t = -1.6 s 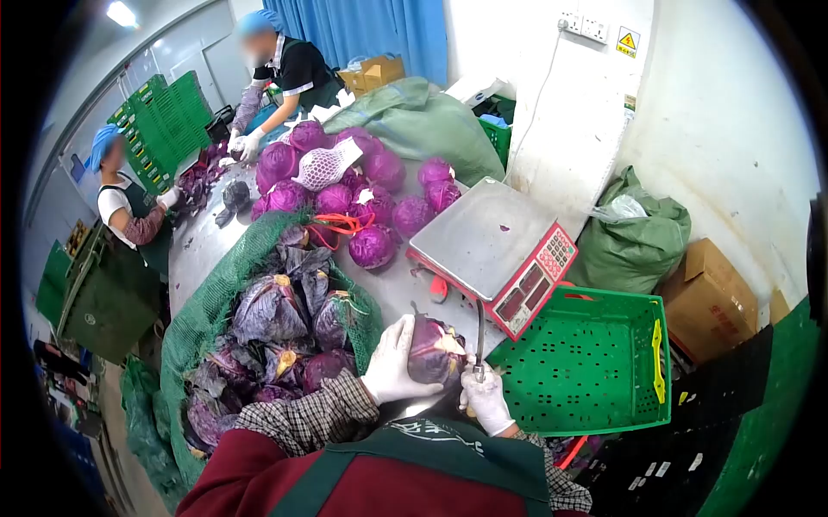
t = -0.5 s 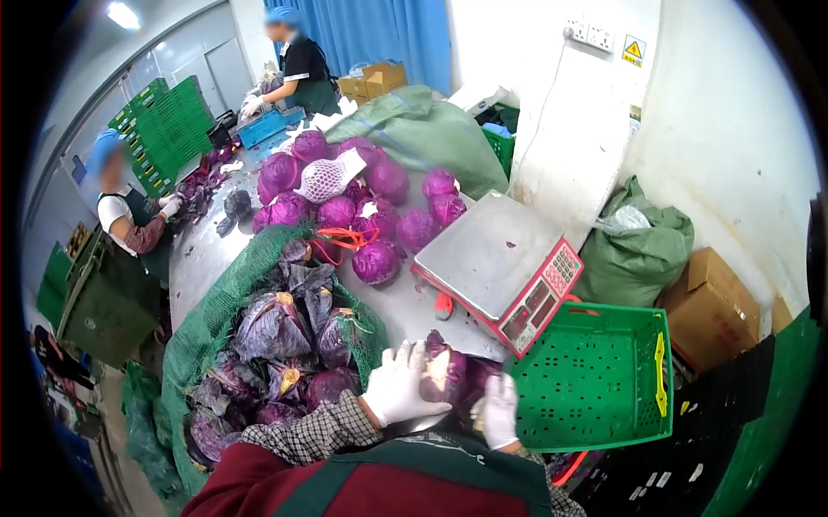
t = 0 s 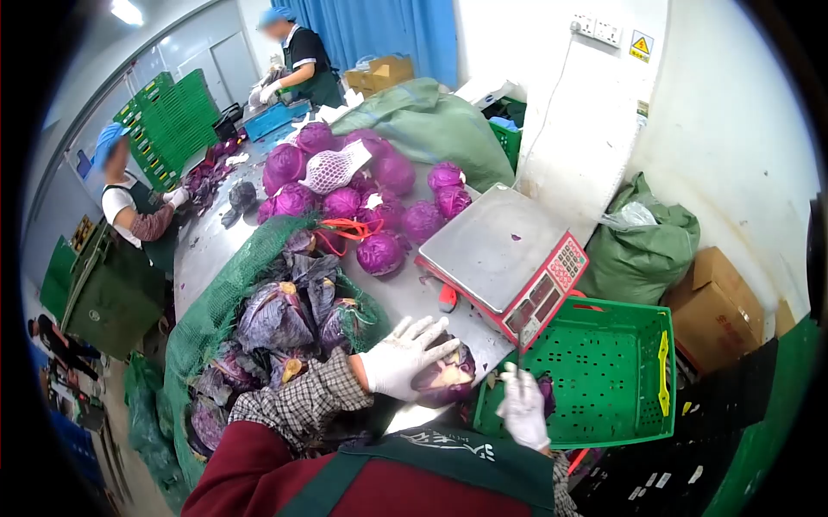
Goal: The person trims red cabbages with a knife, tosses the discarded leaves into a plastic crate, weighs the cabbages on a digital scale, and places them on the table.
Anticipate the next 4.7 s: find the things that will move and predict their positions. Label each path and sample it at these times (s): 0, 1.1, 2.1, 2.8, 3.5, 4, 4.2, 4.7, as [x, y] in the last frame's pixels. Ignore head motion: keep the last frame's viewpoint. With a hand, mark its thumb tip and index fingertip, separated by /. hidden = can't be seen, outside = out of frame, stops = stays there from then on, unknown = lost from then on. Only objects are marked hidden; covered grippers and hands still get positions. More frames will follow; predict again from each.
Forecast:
red cabbage: [444, 370] [416, 354] [444, 344] [426, 364] [413, 359] [413, 360] [411, 356] [434, 362]
curved knife with wooden handle: [520, 354] [600, 372] hidden [496, 349] [568, 361] [447, 343] [488, 361] [538, 349]
dark outer cabbage leaves: [543, 394] [557, 380] [559, 410] stops
purple cabbage leaf: hidden hidden hidden [476, 360] [534, 385] hidden hidden hidden
left hand: [421, 388]/[455, 337] [404, 387]/[389, 317] [464, 362]/[430, 320] [417, 398]/[414, 332] [396, 389]/[405, 321] [398, 393]/[410, 327] [394, 388]/[402, 323] [409, 385]/[432, 322]
right hand: [509, 379]/[510, 370] [581, 394]/[599, 383] [464, 356]/[476, 334] [491, 366]/[493, 364] [533, 384]/[539, 376] [441, 372]/[449, 367] [480, 383]/[483, 382] [514, 377]/[524, 363]

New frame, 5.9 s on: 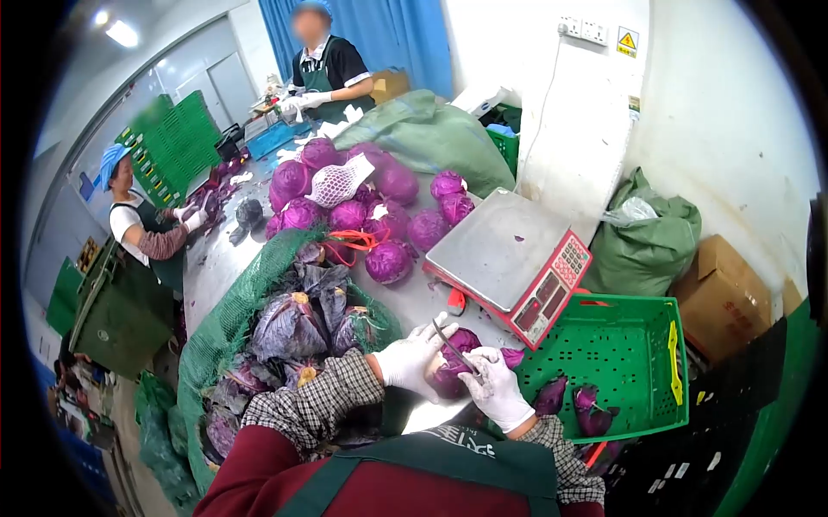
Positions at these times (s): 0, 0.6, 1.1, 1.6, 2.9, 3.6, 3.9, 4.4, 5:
red cabbage: [453, 363] [444, 347] [446, 360] [448, 365] [455, 355] [440, 374] [463, 374] [443, 381] [440, 335]
curved knife with wooden handle: [453, 346] [571, 351] [470, 338] [487, 339] [480, 336] [601, 356] [491, 350] [557, 343] [533, 336]
left hand: [441, 402]/[453, 326] [441, 376]/[430, 320] [447, 371]/[427, 318] [448, 378]/[440, 325] [460, 332]/[436, 323] [440, 388]/[431, 339] [464, 399]/[446, 334] [438, 406]/[434, 337] [410, 305]/[447, 315]
right hand: [462, 378]/[465, 357] [551, 383]/[556, 382] [468, 364]/[467, 348] [484, 362]/[484, 351] [481, 358]/[489, 337] [572, 383]/[591, 367] [477, 381]/[498, 348] [536, 370]/[552, 353] [506, 370]/[511, 348]

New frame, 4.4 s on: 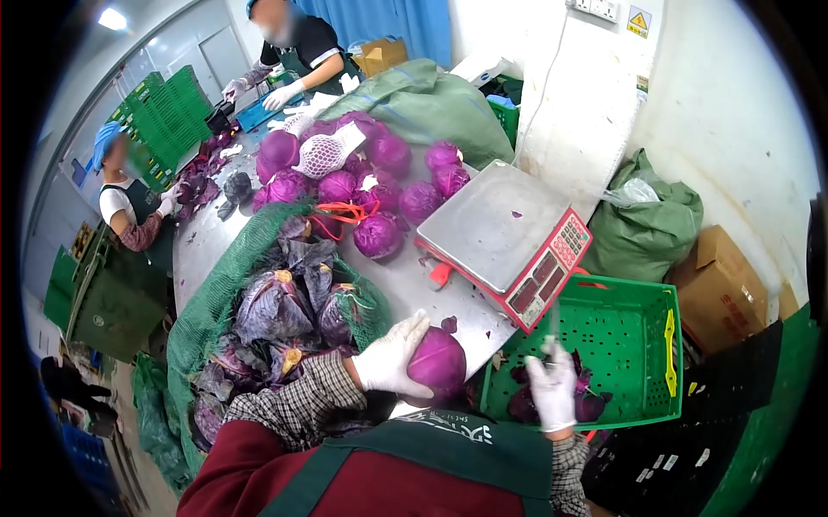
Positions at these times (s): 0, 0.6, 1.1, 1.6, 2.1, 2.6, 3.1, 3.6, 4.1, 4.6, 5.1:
red cabbage: [432, 366] [429, 318] [444, 342] [464, 330] [472, 335] [421, 355] [428, 344] [421, 335] [419, 347] [421, 363] [424, 362]
curved knife with wooden handle: [554, 330] [528, 323] [478, 324] [469, 326] [481, 307] [527, 335] [508, 330] [489, 325] [471, 320] [572, 313] [455, 341]
left hand: [427, 393]/[424, 318] [398, 286]/[438, 296] [440, 373]/[407, 296] [473, 365]/[442, 301] [481, 363]/[451, 304] [427, 349]/[407, 313] [447, 325]/[431, 322] [433, 304]/[424, 316] [429, 345]/[427, 310] [420, 382]/[429, 312] [429, 382]/[437, 309]
right hand: [531, 358]/[548, 340] [499, 358]/[506, 334] [463, 359]/[478, 333] [478, 352]/[492, 323] [492, 323]/[496, 328] [516, 357]/[514, 359] [445, 359]/[447, 331] [505, 378]/[510, 375] [453, 357]/[462, 339] [551, 337]/[551, 334] [453, 378]/[460, 355]

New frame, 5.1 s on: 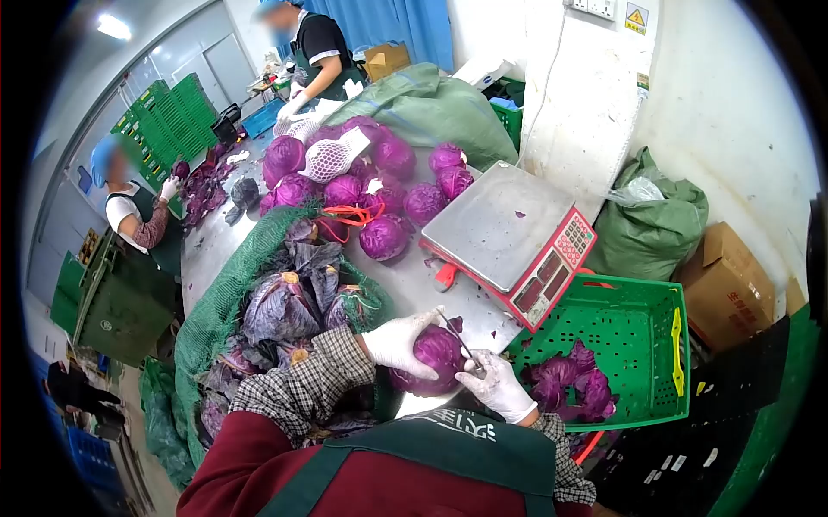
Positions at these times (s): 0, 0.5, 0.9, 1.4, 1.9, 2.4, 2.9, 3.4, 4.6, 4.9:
red cabbage: [428, 361] [436, 363] [434, 366] [430, 363] [431, 363] [438, 368] [433, 358] [434, 358] [440, 340] [437, 334]
curved knife with wooden handle: [459, 340] [505, 338] [564, 315] [590, 316] [476, 342] [449, 325] [546, 341] [470, 321] [438, 318] [497, 332]
left hand: [433, 381]/[441, 308] [442, 383]/[451, 306] [436, 388]/[452, 310] [426, 386]/[438, 308] [429, 383]/[446, 317] [440, 390]/[466, 320] [434, 376]/[445, 323] [435, 378]/[448, 324] [452, 307]/[431, 339] [439, 299]/[425, 341]
right hand: [457, 377]/[464, 354] [499, 350]/[504, 341] [546, 335]/[547, 337] [578, 342]/[578, 339] [458, 372]/[460, 344] [454, 366]/[456, 354] [520, 367]/[522, 368] [466, 358]/[472, 352] [451, 349]/[453, 327] [486, 380]/[490, 374]

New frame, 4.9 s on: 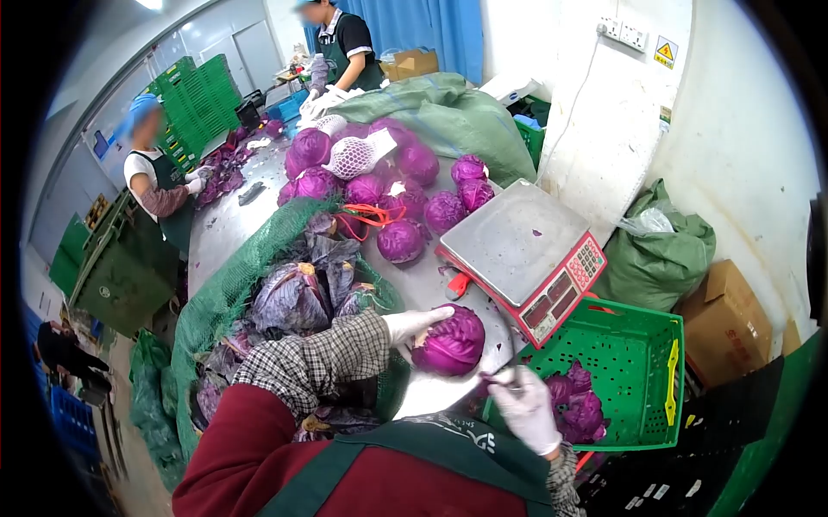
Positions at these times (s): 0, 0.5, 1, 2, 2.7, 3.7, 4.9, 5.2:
red cabbage: [448, 340] [439, 336] [406, 289] [425, 327] [443, 349] [432, 345] [438, 351] [438, 351]
curved knife with wooden handle: [508, 344] [499, 360] [512, 366] [599, 294] [480, 331] [444, 345] [468, 315] [582, 329]
left hand: [453, 306]/[435, 346] [448, 331]/[440, 304] [392, 267]/[424, 262] [393, 290]/[442, 306] [417, 349]/[429, 385] [425, 364]/[427, 314] [425, 374]/[434, 315] [426, 378]/[438, 316]
right hand: [493, 389]/[497, 384] [477, 389]/[479, 379] [492, 396]/[484, 388] [569, 317]/[575, 304] [459, 367]/[480, 344] [456, 371]/[468, 342] [480, 347]/[476, 336] [570, 364]/[573, 353]

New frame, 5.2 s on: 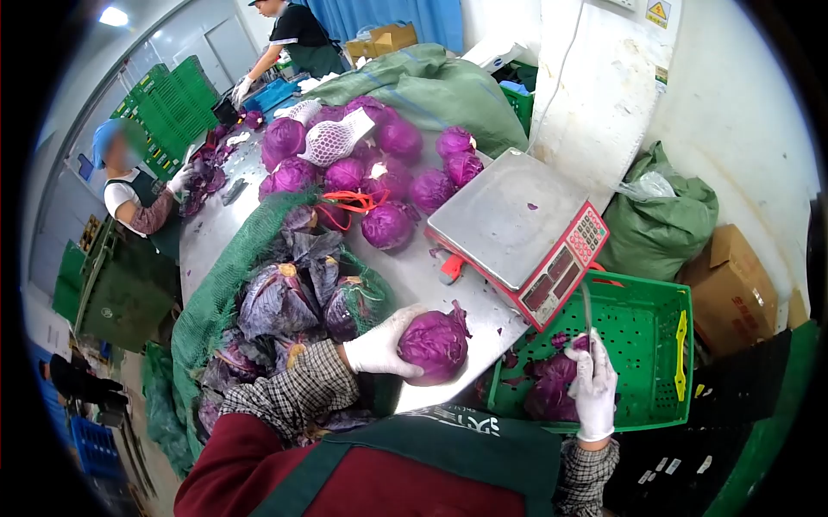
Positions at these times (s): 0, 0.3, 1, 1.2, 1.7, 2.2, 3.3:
curved knife with wooden handle: [587, 314] [490, 371] [498, 337] [493, 329] [467, 335] [496, 370] [579, 316]
left hand: [421, 377]/[429, 308] [426, 378]/[432, 307] [431, 384]/[449, 319] [430, 384]/[446, 318] [436, 386]/[453, 324] [432, 384]/[453, 314] [418, 377]/[438, 311]
right hand: [576, 354]/[579, 339] [482, 380]/[496, 348] [492, 349]/[491, 326] [484, 357]/[485, 342] [471, 354]/[472, 347] [488, 378]/[490, 349] [539, 350]/[540, 343]

